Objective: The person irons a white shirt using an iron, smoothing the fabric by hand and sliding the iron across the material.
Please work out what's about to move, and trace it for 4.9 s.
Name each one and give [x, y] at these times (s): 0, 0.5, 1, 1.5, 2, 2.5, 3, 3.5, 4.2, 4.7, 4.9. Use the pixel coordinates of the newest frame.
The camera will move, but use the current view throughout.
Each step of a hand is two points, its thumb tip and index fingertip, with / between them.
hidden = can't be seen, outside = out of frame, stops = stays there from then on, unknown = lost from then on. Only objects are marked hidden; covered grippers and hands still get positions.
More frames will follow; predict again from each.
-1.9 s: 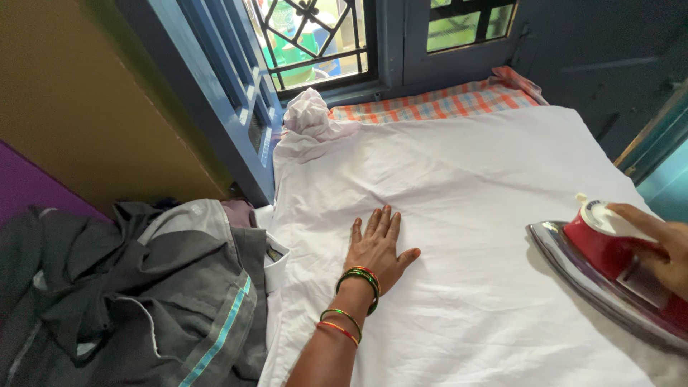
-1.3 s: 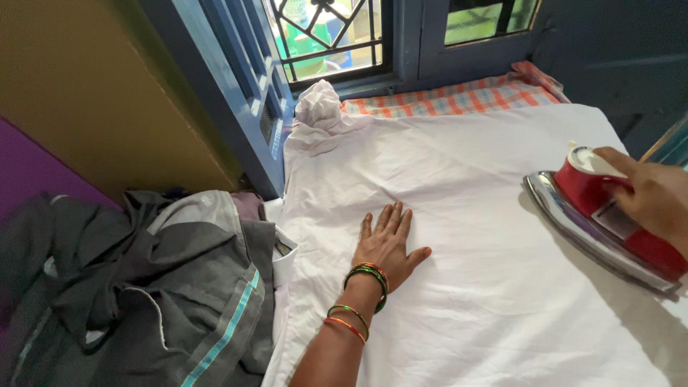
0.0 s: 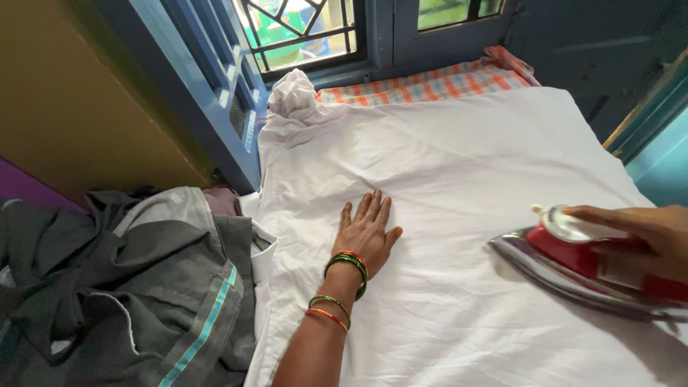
red clothes iron: [589, 263] [486, 262] [414, 262] [396, 260] [412, 260] [379, 230] [419, 244] [502, 257] [505, 232] [486, 214] [513, 237]
left hand: [399, 228]/[387, 196] [354, 217]/[355, 190] [332, 212]/[340, 192] [325, 211]/[335, 192] [322, 207]/[332, 188] [314, 198]/[317, 173] [320, 198]/[322, 174] [395, 223]/[376, 188] [410, 240]/[388, 200] unknown
right hand: [598, 255]/[559, 217] [493, 245]/[443, 216] [408, 247]/[363, 220] [394, 248]/[343, 222] [409, 245]/[365, 216] [377, 211]/[342, 178] [420, 228]/[376, 190] [508, 252]/[471, 197] [508, 208]/[482, 170] [482, 194]/[462, 155] [514, 216]/[486, 175]

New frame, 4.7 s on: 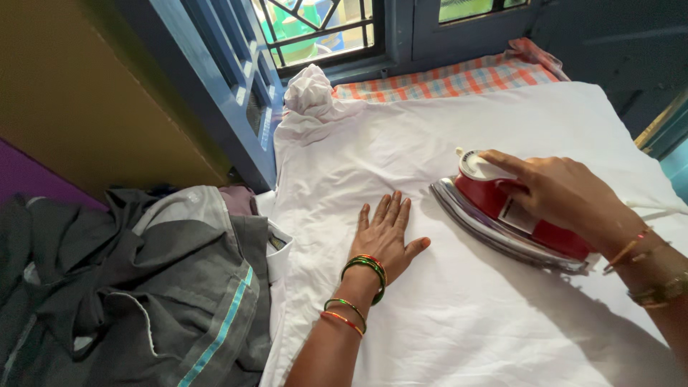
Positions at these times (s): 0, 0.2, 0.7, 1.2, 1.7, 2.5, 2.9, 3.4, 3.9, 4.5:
red clothes iron: [511, 215] [539, 239] [610, 295] [568, 249] [529, 203] [632, 279] [618, 258] [572, 201] [607, 231] [644, 273]
right hand: [507, 194]/[486, 153] [541, 217]/[511, 174] [612, 286]/[571, 244] [577, 230]/[550, 181] [532, 183]/[510, 138] [626, 259]/[603, 237] [627, 233]/[598, 195] [584, 167]/[567, 129] [616, 204]/[598, 164] [638, 236]/[622, 200]

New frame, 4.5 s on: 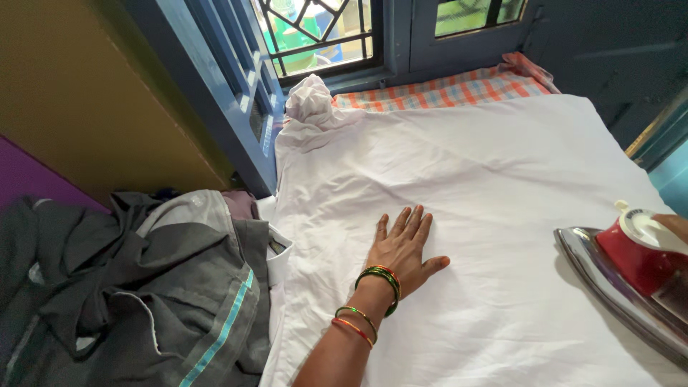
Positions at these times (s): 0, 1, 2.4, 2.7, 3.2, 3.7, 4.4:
red clothes iron: [636, 279] [580, 192] [487, 80] [460, 65] [478, 78] stops
right hand: [630, 243]/[613, 208] [591, 170]/[570, 140] [508, 68]/[510, 57] [483, 72]/[479, 53] [492, 77]/[501, 62] [505, 83]/[537, 41] [506, 83]/[523, 66]

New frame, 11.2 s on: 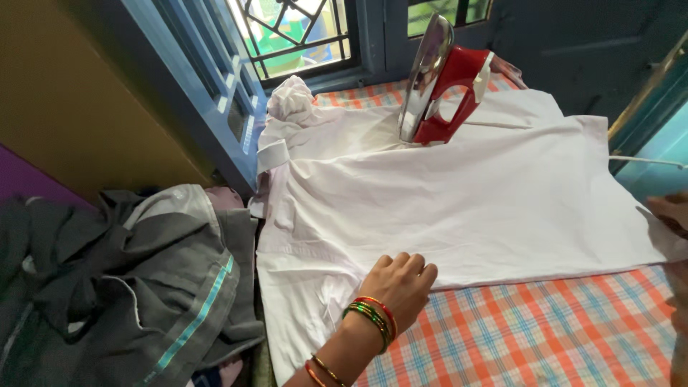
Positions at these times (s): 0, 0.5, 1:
white shirt: [446, 210] [444, 218] [433, 219]
left hand: [423, 295]/[423, 276] [412, 296]/[418, 294] [384, 301]/[401, 296]

